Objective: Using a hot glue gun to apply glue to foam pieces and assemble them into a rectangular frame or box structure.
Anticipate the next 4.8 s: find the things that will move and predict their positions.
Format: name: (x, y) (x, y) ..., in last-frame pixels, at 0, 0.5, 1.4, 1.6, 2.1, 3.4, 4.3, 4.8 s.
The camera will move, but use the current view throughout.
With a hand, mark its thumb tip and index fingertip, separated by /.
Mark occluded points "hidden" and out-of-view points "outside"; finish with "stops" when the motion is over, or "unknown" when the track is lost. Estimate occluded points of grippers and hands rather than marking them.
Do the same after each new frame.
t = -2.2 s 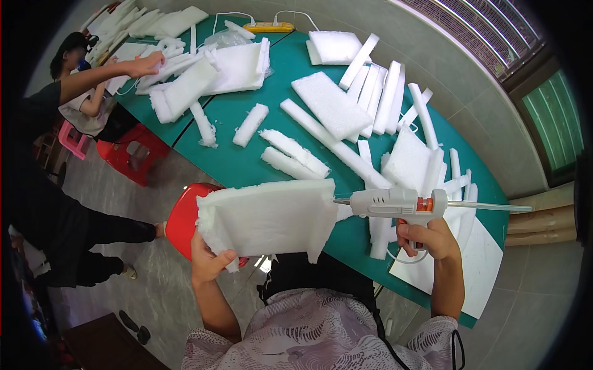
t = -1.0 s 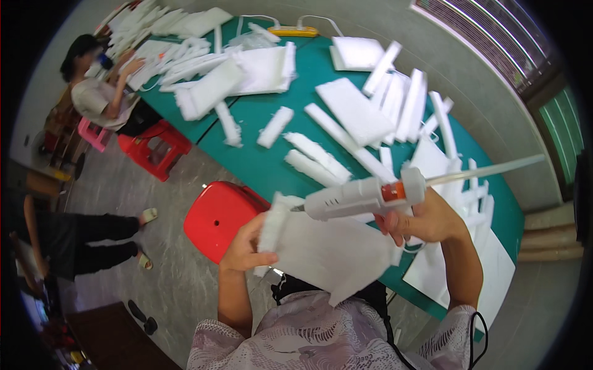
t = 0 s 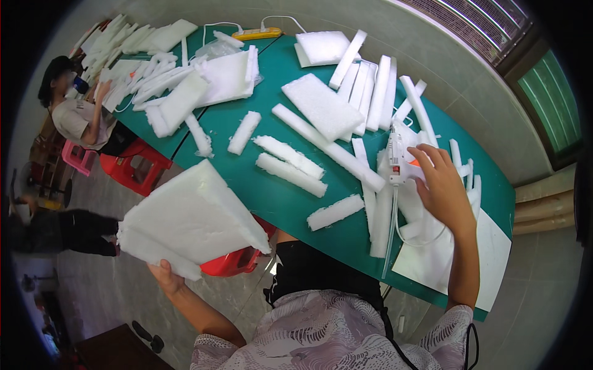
large white foam tray: (190, 222) (234, 228) (289, 248) (297, 246) (306, 249) (315, 270) (317, 261) (319, 229)
rough white foam strip: (291, 175) (292, 167) (281, 214) (291, 209) (314, 203) (321, 219) (319, 213) (308, 173)
left hand: (163, 262)/(148, 234) (196, 257)/(177, 225) (251, 266)/(241, 217) (256, 265)/(249, 215) (263, 251)/(239, 197) (282, 241)/(274, 189) (284, 232)/(278, 189) (275, 203)/(254, 161)
right hand: (421, 177)/(416, 155) (320, 192)/(307, 176) (352, 234)/(326, 212) (358, 229)/(334, 209) (366, 262)/(341, 199) (371, 273)/(347, 216) (370, 256)/(352, 208) (382, 248)/(369, 196)

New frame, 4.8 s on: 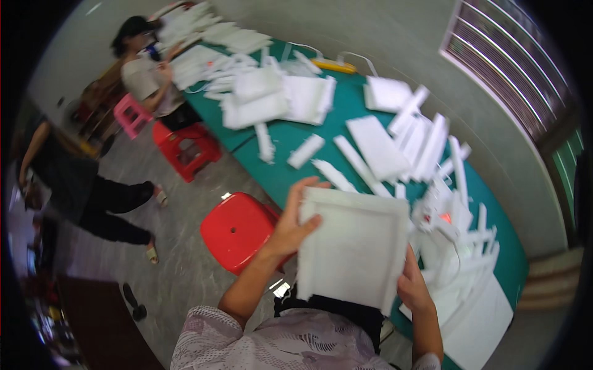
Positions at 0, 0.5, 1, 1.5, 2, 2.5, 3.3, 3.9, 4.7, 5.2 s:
large white foam tray: (352, 250) (408, 242) (512, 266) (496, 247) (475, 225) (420, 218) (371, 238) (318, 180) (342, 189) (348, 191)
white hot glue gun: (433, 211) (433, 211) (433, 211) (433, 211) (433, 211) (433, 211) (433, 211) (435, 204) (440, 229) (449, 238)
rough white foam strip: (355, 202) (433, 190) (548, 230) (534, 213) (515, 195) (472, 192) (389, 183) (292, 141) (321, 148) (325, 157)
ragged white foam strip: (335, 177) (335, 177) (335, 177) (343, 182) (320, 199) (383, 247) hidden hidden hidden hidden
left hand: (324, 216)/(314, 177) (274, 172)/(267, 154) (300, 165)/(295, 146) (324, 180)/(343, 166) (320, 216)/(301, 164) (379, 256)/(350, 194) (316, 225)/(333, 203) (275, 186)/(291, 179) (299, 190)/(317, 185) (304, 191)/(322, 187)
right hand: (400, 279)/(399, 236) (442, 282)/(436, 258) (514, 319)/(514, 303) unknown

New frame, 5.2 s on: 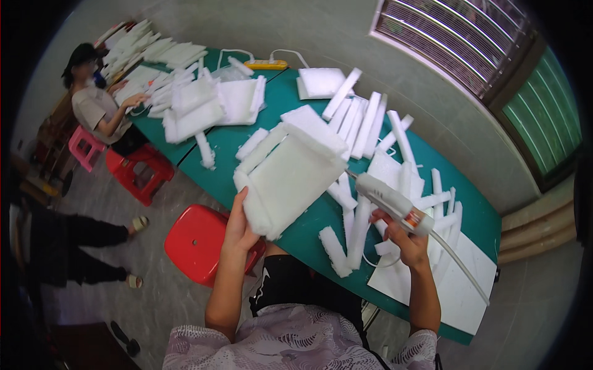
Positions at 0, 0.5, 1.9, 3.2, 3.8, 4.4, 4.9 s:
large white foam tray: (288, 179) (304, 170) (178, 189) (237, 152) (221, 150) (285, 164) (301, 170)
white hot glue gun: (393, 203) (338, 235) (389, 185) stops
rough white foam strip: (260, 151) (268, 149) (147, 178) (195, 140) (178, 142) (231, 129) (245, 128)
ragged white foam strip: hidden hidden (240, 206) (333, 193) (533, 267) (356, 206) (355, 203)
left hand: (245, 187)/(264, 181) (261, 180)/(278, 172) (154, 220)/(166, 202) (214, 181)/(220, 169) (196, 181)/(204, 167) (249, 195)/(256, 176) (260, 200)/(258, 180)
right hand: (389, 223)/(381, 209) (341, 254)/(353, 248) (256, 211)/(240, 199) (337, 212)/(337, 180) (532, 251)/(546, 261) (343, 224)/(379, 182) (347, 221)/(375, 181)

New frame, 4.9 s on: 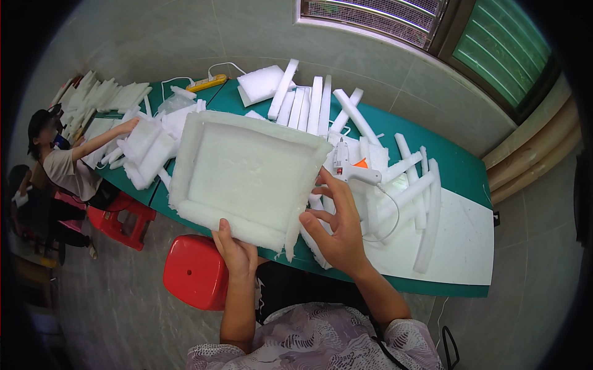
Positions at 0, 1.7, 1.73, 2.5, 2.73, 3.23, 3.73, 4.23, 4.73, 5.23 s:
large white foam tray: (247, 179) (307, 191) (307, 191) (308, 195) (319, 205) (330, 210) (515, 236) hidden (503, 317) (485, 305)
rough white foam strip: (184, 158) (282, 125) (284, 125) (290, 128) (310, 131) (333, 145) (545, 196) (543, 243) (532, 291) (514, 272)
ragged white foam strip: (305, 197) (327, 257) (327, 257) (322, 263) (325, 281) (328, 276) (483, 282) (479, 310) (473, 340) (454, 339)
left hand: (221, 219)/(218, 200) (296, 278)/(283, 242) (294, 276)/(281, 242) (285, 273)/(275, 248) (286, 303)/(282, 266) (268, 295)/(269, 229) (263, 252)/(253, 194) (289, 250)/(287, 200) (374, 329)/(397, 313) (419, 322)/(416, 326)
right hand: (302, 217)/(320, 169) (380, 247)/(380, 217) (377, 249)/(378, 218) (365, 262)/(373, 232) (404, 276)/(413, 199) (381, 230)/(371, 200) (523, 285)/(518, 269) unknown

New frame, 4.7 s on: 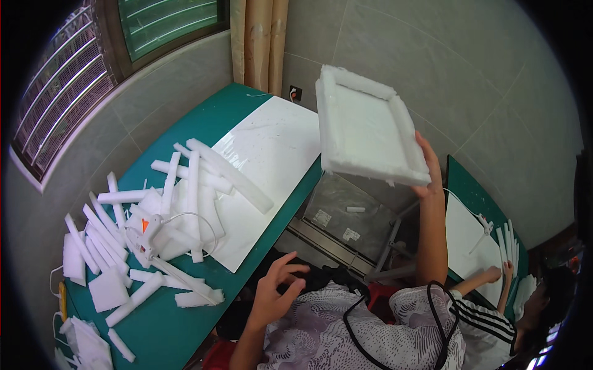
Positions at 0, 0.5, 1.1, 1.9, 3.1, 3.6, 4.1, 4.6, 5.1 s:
large white foam tray: (369, 128) (345, 145) (399, 133) (383, 137) (468, 213) hidden hidden hidden hidden
rough white foam strip: (359, 83) (327, 100) (394, 103) (390, 89) hidden hidden hidden hidden hidden
ragged white foam strip: (375, 170) (363, 191) (402, 163) (372, 186) hidden hidden hidden hidden hidden
narrow foam panel with end rims: outside outside outside outside outside outside outside (100, 365) outside
left hand: (299, 281)/(292, 253) (304, 239)/(309, 242) (212, 284)/(219, 288) (119, 318)/(120, 317) (180, 283)/(176, 271) (183, 297)/(175, 284) (143, 364)/(132, 360) outside outside
right hand: (419, 133)/(399, 129) (393, 141)/(373, 141) (431, 146)/(417, 141) (420, 155)/(414, 142) (465, 230)/(474, 223) (339, 158)/(336, 147) (312, 143)/(306, 136) (222, 173)/(218, 169) (171, 217)/(170, 217)

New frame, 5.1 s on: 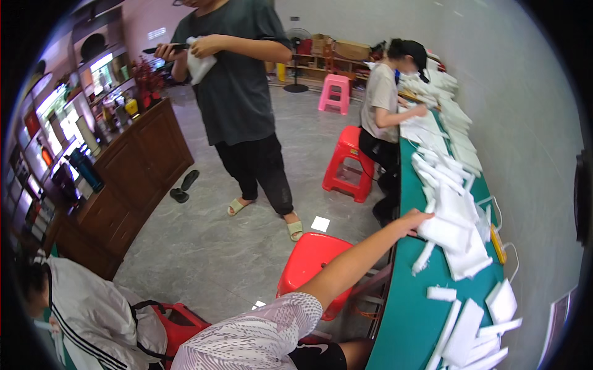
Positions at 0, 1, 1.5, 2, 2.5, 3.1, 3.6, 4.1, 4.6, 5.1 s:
narrow foam panel with end rims: (445, 232) (449, 236) (441, 237) (467, 245) (426, 309) (409, 333) stops
square foam panel with two rims: (456, 205) (456, 205) (456, 205) (456, 205) (456, 205) (456, 205) (450, 229) (431, 242) outside outside
left hand: (434, 213)/(428, 217) (436, 220)/(436, 220) (426, 214)/(427, 216) (430, 258)/(443, 201) (407, 298)/(409, 276) (398, 303)/(396, 303) (436, 213)/(431, 217) (412, 234)/(412, 227) outside/(433, 365) (409, 322)/(416, 294)

